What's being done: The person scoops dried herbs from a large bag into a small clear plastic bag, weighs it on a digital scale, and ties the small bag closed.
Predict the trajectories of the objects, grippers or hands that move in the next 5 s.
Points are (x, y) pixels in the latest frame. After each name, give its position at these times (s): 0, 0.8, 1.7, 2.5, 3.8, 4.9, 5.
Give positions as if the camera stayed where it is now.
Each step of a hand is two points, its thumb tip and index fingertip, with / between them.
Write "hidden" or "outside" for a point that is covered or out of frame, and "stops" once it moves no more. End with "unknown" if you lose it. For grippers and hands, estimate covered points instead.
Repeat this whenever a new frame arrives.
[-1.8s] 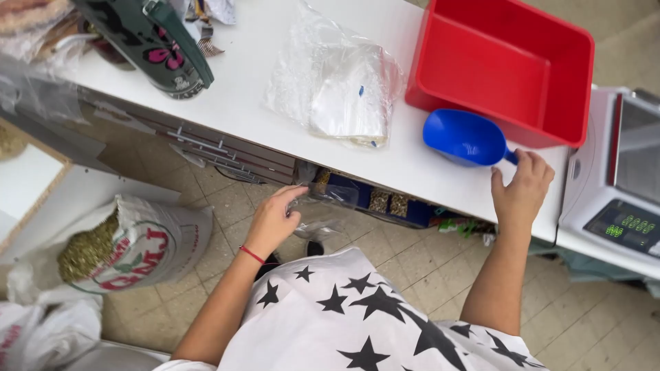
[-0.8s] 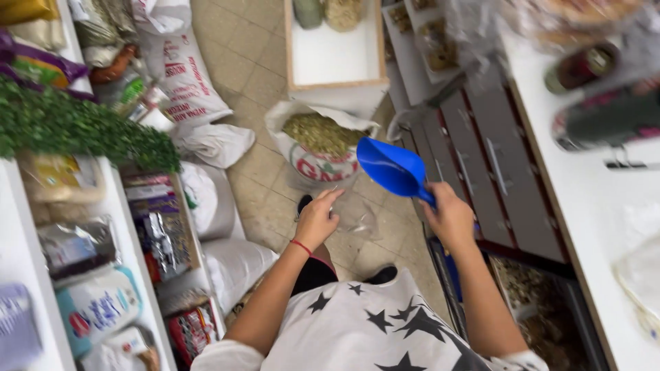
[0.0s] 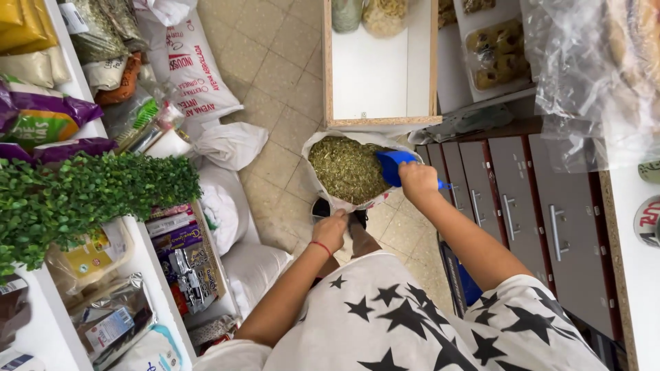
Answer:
blue plastic scoop: (398, 167) (365, 184) (360, 181) (366, 173) (371, 177) stops
small clear plastic bag: (345, 229) (326, 223) (329, 220) (341, 222) (326, 240) (296, 211) (293, 205)
left hand: (336, 234)/(345, 222) (340, 234)/(351, 218) (341, 234)/(352, 220) (334, 239)/(347, 222) (348, 261)/(355, 252) (308, 230)/(321, 206) (302, 223)/(316, 198)
right hand: (409, 175)/(406, 172) (377, 192)/(381, 187) (369, 195)/(373, 187) (378, 179)/(379, 173) (356, 201)/(365, 200) (417, 237)/(413, 236) (414, 257)/(416, 258)

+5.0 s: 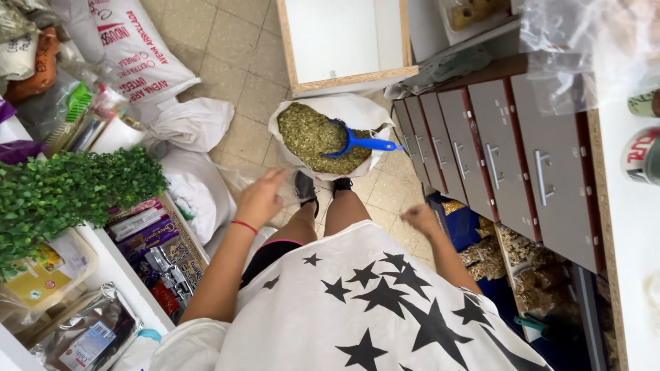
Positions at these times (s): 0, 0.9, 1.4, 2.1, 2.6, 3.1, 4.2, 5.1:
blue plastic scoop: (348, 140) (341, 142) (334, 144) (337, 140) (360, 146) (371, 146) (251, 142) (348, 143)
small clear plastic bag: (266, 182) (267, 145) (271, 138) (272, 135) (284, 141) (300, 142) (212, 173) (233, 160)
left hand: (278, 201)/(289, 172) (258, 177)/(251, 127) (259, 171)/(254, 122) (257, 168)/(251, 116) (271, 161)/(280, 143) (293, 165)/(296, 121) (252, 188)/(219, 138) (238, 193)/(215, 145)
right hand: (401, 216)/(402, 217) (359, 147)/(357, 139) (350, 152)/(349, 144) (363, 149)/(361, 141) (395, 154)/(391, 143) (409, 161)/(405, 147) (273, 140)/(272, 141) (366, 145)/(364, 141)

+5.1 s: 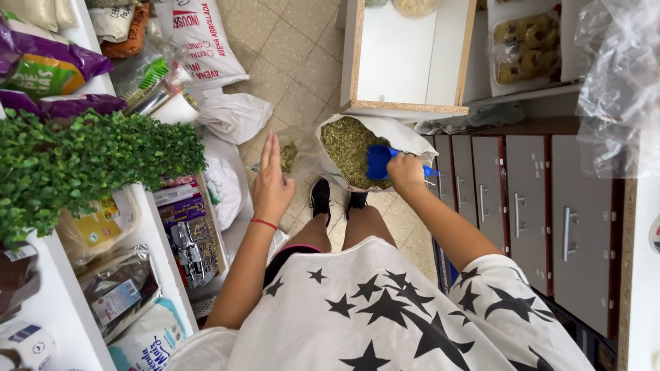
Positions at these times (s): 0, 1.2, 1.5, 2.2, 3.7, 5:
blue plastic scoop: (383, 163) (354, 156) (356, 160) (364, 150) (320, 147) (349, 138)
small clear plastic bag: (289, 154) (295, 149) (296, 144) (301, 147) (273, 167) (291, 161)
left hand: (284, 184)/(277, 136) (290, 183)/(283, 135) (289, 179)/(283, 132) (293, 180)/(287, 132) (299, 186)/(290, 138) (289, 192)/(281, 145)
right hand: (400, 168)/(398, 164) (371, 172)/(372, 164) (371, 167)/(372, 157) (389, 167)/(389, 154) (347, 150)/(344, 149) (379, 160)/(376, 153)

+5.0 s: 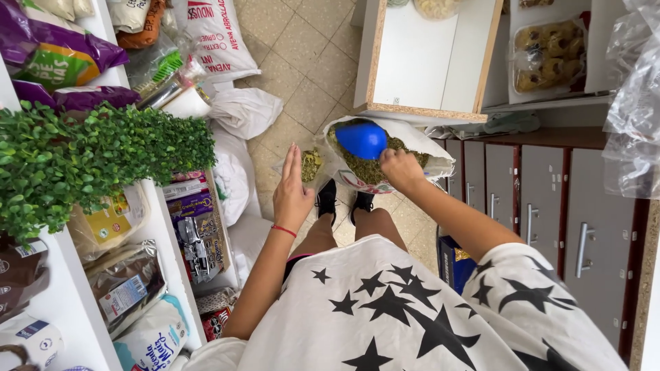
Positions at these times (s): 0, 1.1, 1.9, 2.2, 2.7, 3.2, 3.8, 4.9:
blue plastic scoop: (363, 141) (387, 163) (383, 157) (383, 157) (377, 160) (357, 149) (379, 148) (418, 149)
small clear plastic bag: (307, 164) (318, 164) (313, 159) (310, 158) (313, 152) (319, 155) (324, 160) (334, 163)
left hand: (303, 196)/(298, 148) (309, 196)/(306, 151) (304, 193)/(299, 149) (302, 190)/(297, 147) (305, 186)/(301, 142) (309, 188)/(307, 143) (311, 191)/(311, 145) (322, 189)/(324, 139)
right hand: (392, 166)/(390, 158) (399, 167)/(399, 171) (392, 162)/(401, 168) (391, 158)/(400, 170) (386, 161)/(392, 167) (379, 152)/(379, 157) (405, 150)/(407, 154) (458, 153)/(463, 161)

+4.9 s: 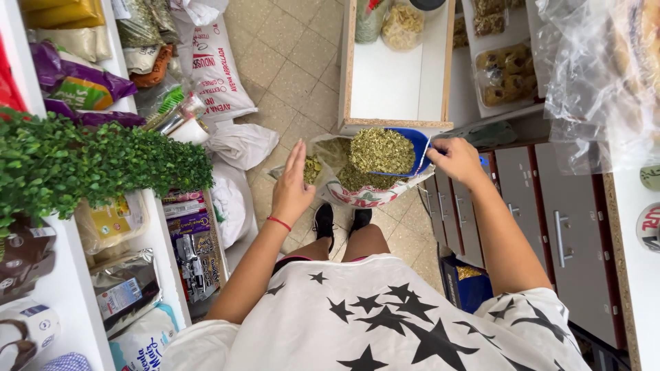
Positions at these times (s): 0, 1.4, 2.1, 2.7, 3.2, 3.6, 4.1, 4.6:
blue plastic scoop: (393, 153) (396, 154) (359, 172) (359, 151) (361, 163) (349, 159) (376, 176) (365, 176)
small clear plastic bag: (315, 165) (325, 164) (279, 154) (286, 171) (293, 173) (304, 177) (302, 173) (294, 151)
left hand: (306, 189)/(304, 144) (314, 186)/(307, 137) (269, 188)/(252, 138) (285, 204)/(262, 160) (296, 206)/(268, 167) (306, 208)/(279, 173) (306, 203)/(278, 167) (296, 185)/(274, 144)
right hand: (428, 152)/(434, 160) (426, 177)/(439, 168) (375, 190)/(374, 192) (378, 162)/(370, 148) (390, 165)/(372, 156) (377, 164)/(361, 155) (391, 185)/(393, 184) (380, 186)/(381, 181)

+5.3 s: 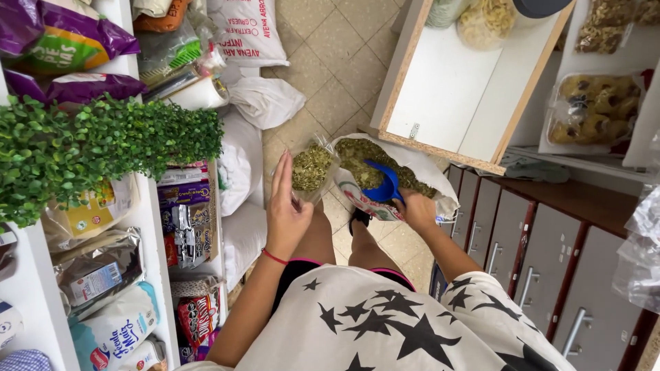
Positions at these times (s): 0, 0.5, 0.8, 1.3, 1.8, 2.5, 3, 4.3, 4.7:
blue plastic scoop: (381, 182) (383, 173) (375, 173) (371, 166) (408, 192) (439, 203) (363, 205) (403, 199) hidden
small clear plastic bag: (311, 166) (312, 169) (312, 171) (313, 176) (318, 195) (331, 234) (332, 246) (354, 236) (395, 242)
left hand: (300, 204)/(289, 156) (300, 207)/(290, 156) (301, 208)/(291, 158) (302, 213)/(291, 163) (306, 229)/(295, 181) (318, 262)/(306, 214) (337, 265)/(332, 214) (333, 259)/(334, 205) (376, 347)/(405, 292)
right hand: (394, 202)/(397, 193) (393, 193)/(392, 184) (383, 192)/(389, 184) (394, 190)/(394, 183) (432, 214)/(435, 203) (485, 236)/(488, 222) (397, 207)/(393, 196) (436, 214)/(430, 213) (430, 203)/(398, 201)

